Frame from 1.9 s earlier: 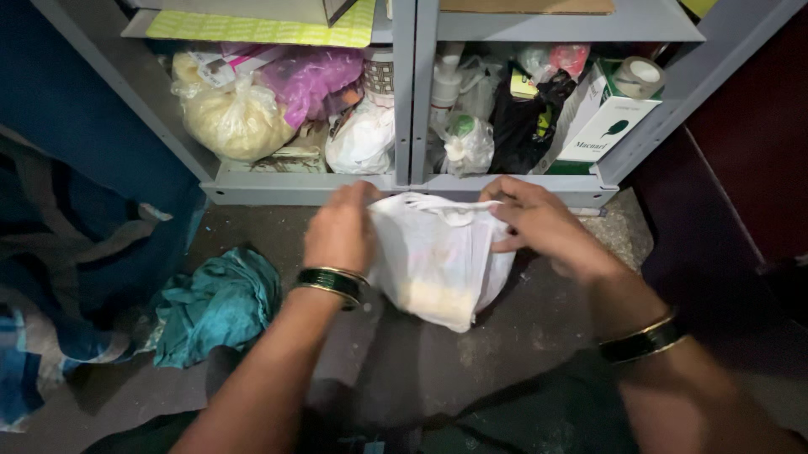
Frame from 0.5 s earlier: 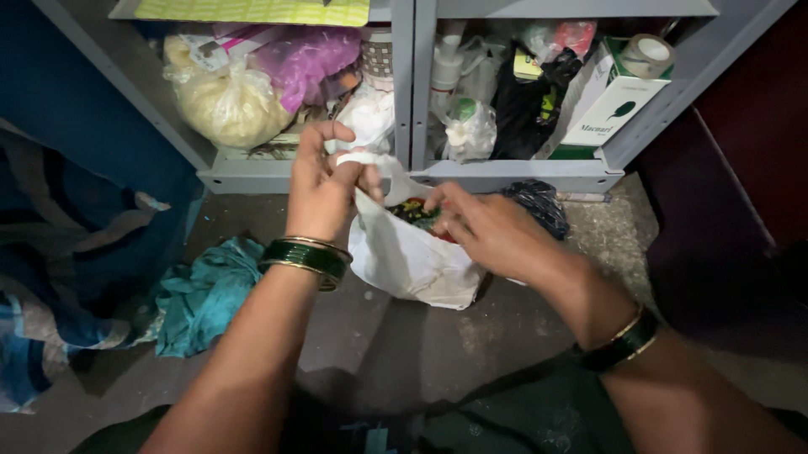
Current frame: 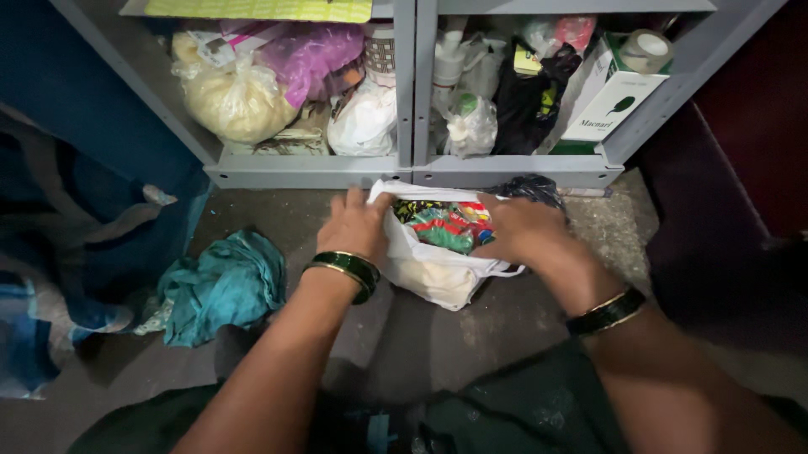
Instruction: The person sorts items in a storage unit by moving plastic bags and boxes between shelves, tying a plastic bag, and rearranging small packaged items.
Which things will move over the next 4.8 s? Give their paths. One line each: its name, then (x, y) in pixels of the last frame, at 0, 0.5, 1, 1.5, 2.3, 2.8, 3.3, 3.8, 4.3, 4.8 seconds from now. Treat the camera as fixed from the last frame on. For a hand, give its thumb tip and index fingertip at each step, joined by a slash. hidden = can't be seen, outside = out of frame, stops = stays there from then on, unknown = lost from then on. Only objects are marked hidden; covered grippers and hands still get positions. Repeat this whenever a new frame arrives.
red and green plastic packet: (448, 228) (448, 228) (433, 232) (443, 233) (432, 224) (437, 213) (440, 212) (456, 222) (429, 184) (442, 225)
left hand: (373, 228)/(393, 194) (390, 233)/(385, 201) (402, 226)/(399, 216) (401, 245)/(413, 195) (404, 234)/(390, 179) (416, 230)/(403, 189) (412, 236)/(399, 193) (422, 228)/(429, 216) (390, 212)/(390, 190) (402, 235)/(419, 212)
right hand: (475, 259)/(482, 192) (462, 260)/(438, 197) (455, 233)/(460, 209) (464, 273)/(464, 201) (450, 250)/(459, 196) (447, 200)/(451, 183) (471, 192)/(464, 178) (479, 204)/(485, 185) (462, 184)/(490, 187) (479, 258)/(495, 232)

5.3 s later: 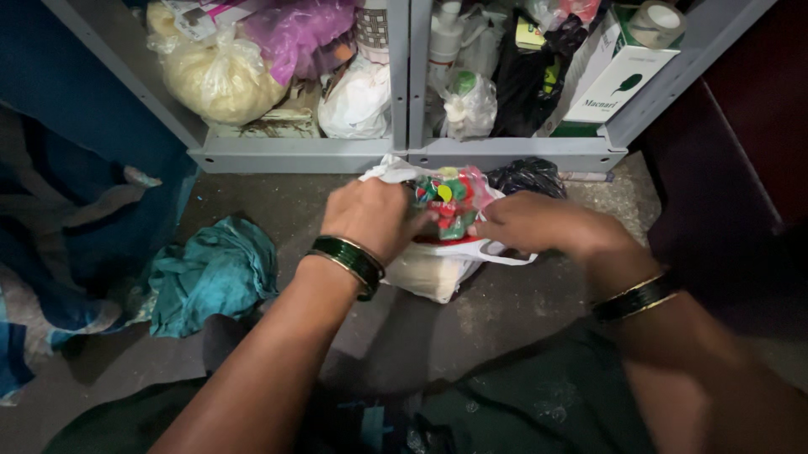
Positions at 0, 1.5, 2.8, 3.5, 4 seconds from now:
white plastic carry bag: (436, 243) (414, 232) (447, 248) (441, 250) (441, 250)
stack of yellow tape rolls: hidden hidden (430, 201) (446, 182) (450, 183)
red and green plastic packet: (448, 204) (433, 211) (453, 226) stops
left hand: (427, 217)/(396, 212) (419, 261)/(430, 245) (454, 228)/(416, 178) (429, 178)/(413, 182) (429, 197)/(425, 163)
right hand: (475, 228)/(496, 236) (477, 206)/(470, 199) (500, 206)/(500, 199) (471, 172)/(467, 137) (478, 182)/(471, 156)

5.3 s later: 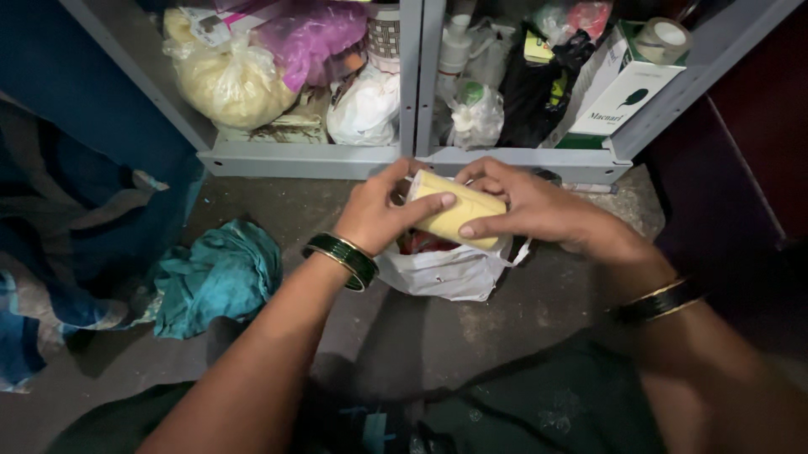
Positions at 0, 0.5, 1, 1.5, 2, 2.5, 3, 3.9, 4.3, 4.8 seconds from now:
stack of yellow tape rolls: (457, 211) (457, 212) (445, 187) (692, 38) (788, 31) (788, 37) (782, 36) (767, 28) (578, 65) (530, 71)
left hand: (446, 202)/(424, 174) (451, 209)/(416, 180) (413, 153)/(409, 192) (412, 155)/(412, 162) (416, 157)/(416, 165) (420, 161)/(418, 169) (422, 162)/(421, 172) (424, 162)/(423, 171) (373, 238)/(388, 220) (341, 209)/(361, 182)
right hand: (466, 235)/(459, 186) (462, 243)/(452, 188) (460, 163)/(458, 162) (747, 53)/(648, 48) outside/(738, 47) outside/(743, 47) outside/(740, 48) outside/(727, 38) (643, 60)/(571, 68) (589, 74)/(531, 80)

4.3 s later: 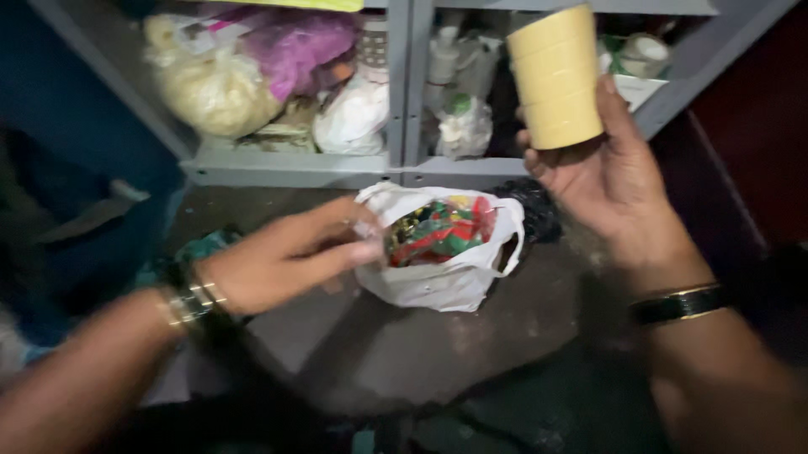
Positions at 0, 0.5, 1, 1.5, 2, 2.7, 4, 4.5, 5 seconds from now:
white plastic carry bag: (442, 250) (442, 250) (438, 251) (442, 259) (429, 256) (423, 275) (426, 273) (411, 282) (413, 273)
stack of yellow tape rolls: (555, 78) (507, 81) (449, 142) (455, 190) (488, 190) (431, 223) (456, 188) (419, 243) (423, 286)
left hand: (358, 251)/(374, 232) (325, 223)/(345, 195) (425, 294)/(428, 271) (426, 280)/(420, 277) (451, 272)/(471, 241) (419, 265)/(429, 232) (361, 241)/(365, 175) (414, 177)/(415, 140) (414, 220)/(409, 133)
right hand: (616, 75)/(549, 81) (566, 88)/(511, 93) (489, 172)/(467, 135) (447, 209)/(447, 179) (495, 213)/(497, 160) (439, 232)/(453, 206) (458, 188)/(446, 177) (418, 262)/(413, 211) (443, 295)/(415, 247)

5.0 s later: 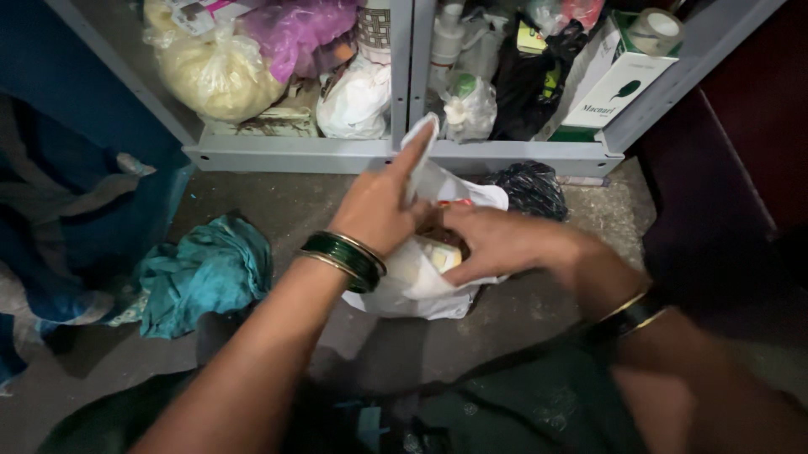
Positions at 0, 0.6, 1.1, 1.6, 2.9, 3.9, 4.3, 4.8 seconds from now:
white plastic carry bag: (423, 252) (430, 252) (437, 249) (434, 256) (407, 226) (430, 249) (400, 235) (438, 249)
stack of yellow tape rolls: (436, 261) (449, 282) (449, 282) (449, 282) (449, 282) hidden hidden hidden
left hand: (423, 203)/(419, 114) (428, 213)/(421, 122) (445, 248)/(438, 152) (447, 293)/(456, 201) (313, 121)/(308, 91) (486, 234)/(488, 147) (473, 225)/(456, 181) (458, 259)/(463, 172)
right hand: (451, 278)/(423, 231) (454, 252)/(446, 250) (453, 252)/(452, 209) (469, 211)/(463, 191) (497, 248)/(505, 223) (489, 135)/(482, 124) (464, 176)/(451, 167) (477, 158)/(480, 148)

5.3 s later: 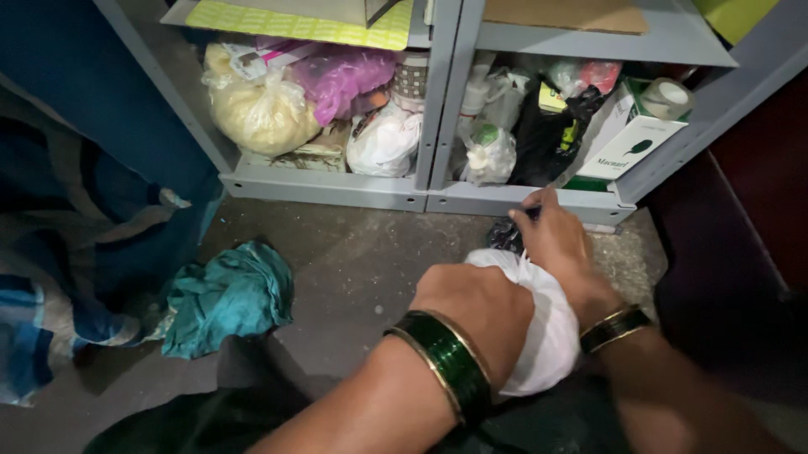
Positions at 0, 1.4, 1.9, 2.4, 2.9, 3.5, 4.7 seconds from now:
white plastic carry bag: (533, 322) (467, 286) (462, 306) (448, 296) (456, 296) (461, 280) (455, 249)
left hand: (499, 328)/(498, 321) (464, 277)/(463, 210) (421, 259)/(427, 217) (407, 223)/(391, 229) (416, 229)/(390, 210) (446, 248)/(411, 222) (417, 217)/(407, 211)
right hand: (514, 212)/(533, 202) (480, 233)/(464, 224) (464, 264)/(454, 252) (492, 227)/(501, 227) (483, 247)/(489, 216) (469, 252)/(466, 221) (468, 261)/(487, 210)

